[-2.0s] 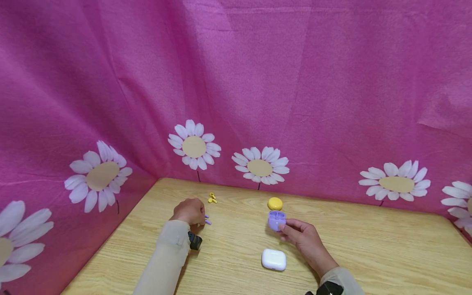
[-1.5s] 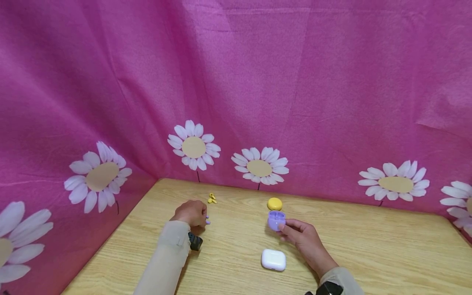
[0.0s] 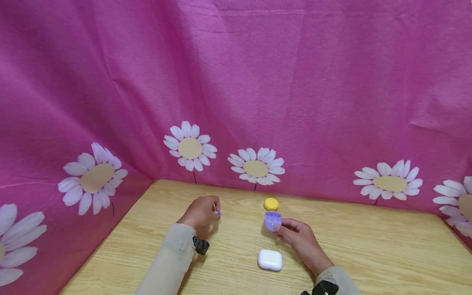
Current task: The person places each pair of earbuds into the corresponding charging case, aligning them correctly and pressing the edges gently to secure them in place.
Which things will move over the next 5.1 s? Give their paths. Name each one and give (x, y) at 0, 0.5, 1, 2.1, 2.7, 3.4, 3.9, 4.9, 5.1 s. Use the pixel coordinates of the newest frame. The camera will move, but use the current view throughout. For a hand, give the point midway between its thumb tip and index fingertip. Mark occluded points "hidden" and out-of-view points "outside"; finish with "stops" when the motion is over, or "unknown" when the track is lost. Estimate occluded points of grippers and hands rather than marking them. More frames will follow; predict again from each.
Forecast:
purple earbud: (218, 213) (221, 214) (232, 213) (249, 216) (256, 209) (262, 207) (262, 210) (265, 215) (266, 216)
left hand: (222, 211) (227, 211) (237, 211) (255, 214) (261, 206) (265, 205) (265, 208) (268, 211) (268, 212)

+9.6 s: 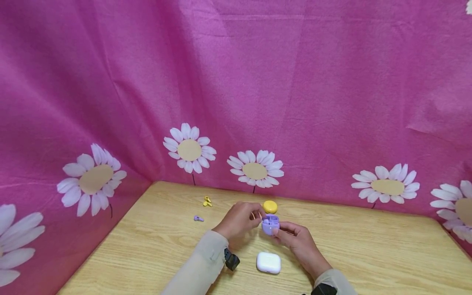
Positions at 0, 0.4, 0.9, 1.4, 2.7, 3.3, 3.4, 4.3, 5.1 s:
left hand: (265, 216) (265, 216) (262, 214) (248, 212) (206, 208) (203, 212) stops

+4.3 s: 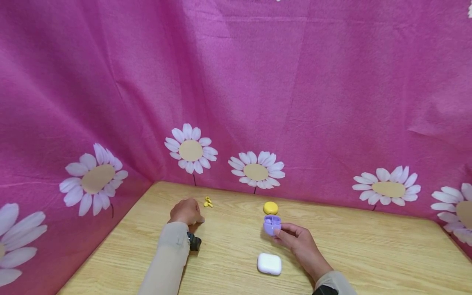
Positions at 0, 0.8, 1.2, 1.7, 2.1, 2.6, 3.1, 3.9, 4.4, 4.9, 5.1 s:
purple earbud: hidden (203, 219) (209, 214) (217, 210) (225, 205) (236, 207) (252, 213) (261, 217) (266, 221) stops
left hand: (205, 215) (206, 214) (210, 209) (221, 205) (229, 202) (240, 204) (256, 211) (264, 214) (269, 218) stops

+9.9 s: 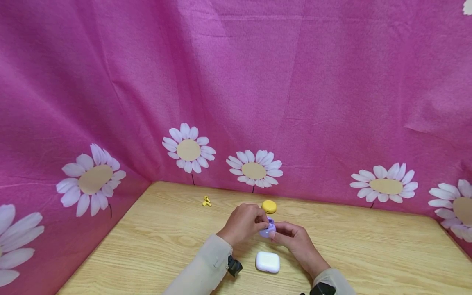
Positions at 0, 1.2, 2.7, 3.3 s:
left hand: (269, 221) (263, 207) (267, 212) (267, 216)

